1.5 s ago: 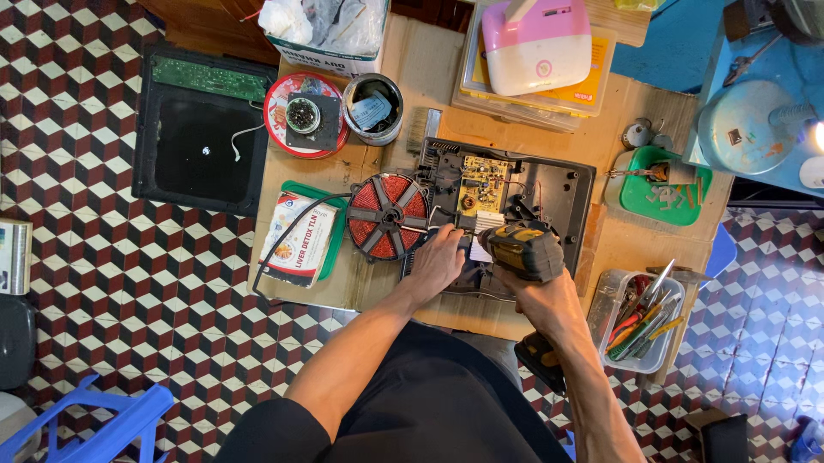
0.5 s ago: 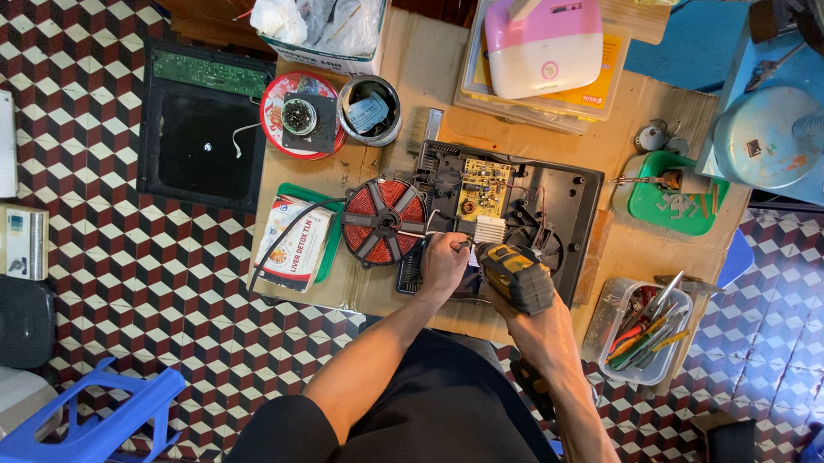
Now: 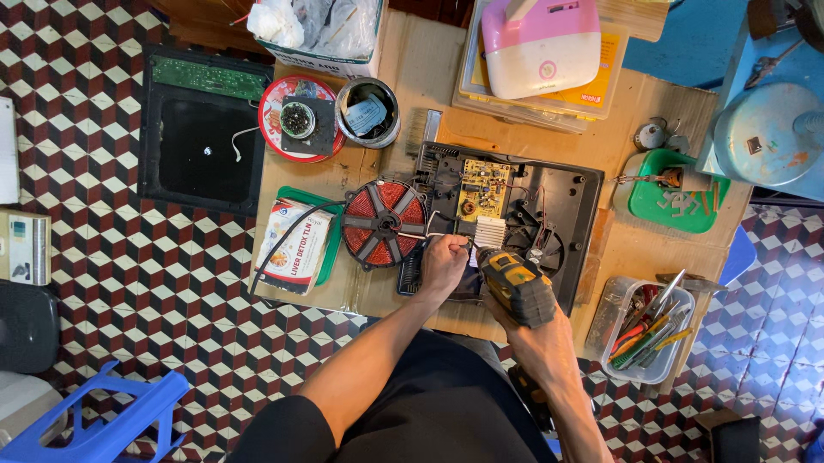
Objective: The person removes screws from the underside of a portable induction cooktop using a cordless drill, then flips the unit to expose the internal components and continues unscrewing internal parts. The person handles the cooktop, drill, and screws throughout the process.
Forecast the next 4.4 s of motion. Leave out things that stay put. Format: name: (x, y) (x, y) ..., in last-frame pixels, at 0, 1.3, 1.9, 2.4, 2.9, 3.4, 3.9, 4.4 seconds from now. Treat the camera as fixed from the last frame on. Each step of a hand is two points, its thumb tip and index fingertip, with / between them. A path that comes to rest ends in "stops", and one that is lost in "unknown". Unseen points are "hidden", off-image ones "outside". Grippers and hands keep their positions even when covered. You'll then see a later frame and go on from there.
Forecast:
yellow and black cordless drill: (518, 286) (529, 249) (523, 250) (497, 246) (501, 241) (512, 241) stops
left hand: (463, 250)/(463, 242) (460, 223)/(457, 214) (458, 217)/(460, 211) (458, 219)/(458, 213) (458, 220)/(459, 214) (455, 218)/(459, 213) (456, 213)/(462, 213) (462, 217)/(461, 210)
right hand: (489, 300)/(504, 284) (494, 266)/(508, 261) (490, 266)/(507, 259) (475, 263)/(511, 222) (475, 259)/(507, 226) (482, 257)/(498, 235) (480, 256)/(499, 232) (482, 259)/(504, 237)

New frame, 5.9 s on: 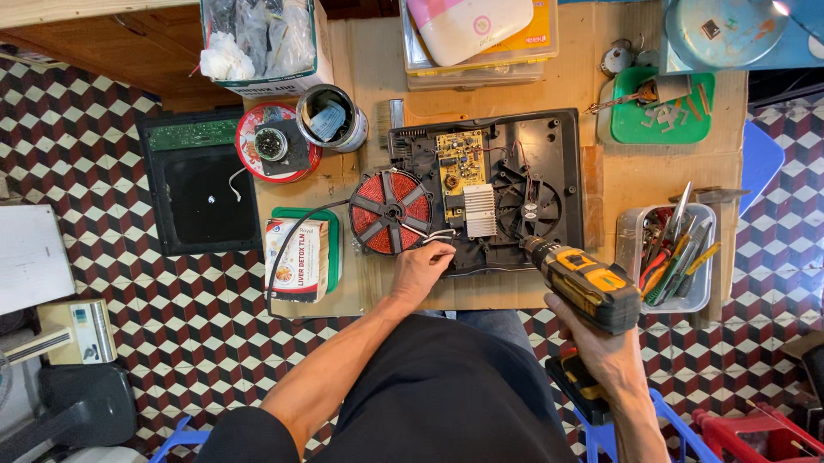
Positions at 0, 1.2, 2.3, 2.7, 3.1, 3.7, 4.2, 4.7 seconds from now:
yellow and black cordless drill: (586, 286) (574, 303) (574, 301) (573, 299) (571, 294) (575, 279) stops
left hand: (449, 259)/(451, 250) (460, 237)/(460, 227) (459, 236)/(454, 233) (443, 223)/(451, 242) (430, 219)/(433, 215) (430, 210)/(449, 209) (426, 210)/(446, 214) (430, 211)/(446, 217)
right hand: (547, 302)/(560, 305) (539, 319)/(546, 314) (540, 315)/(544, 317) (537, 314)/(545, 309) (533, 314)/(540, 303) (536, 302)/(536, 292) (536, 299)/(529, 285) (541, 303)/(536, 290)

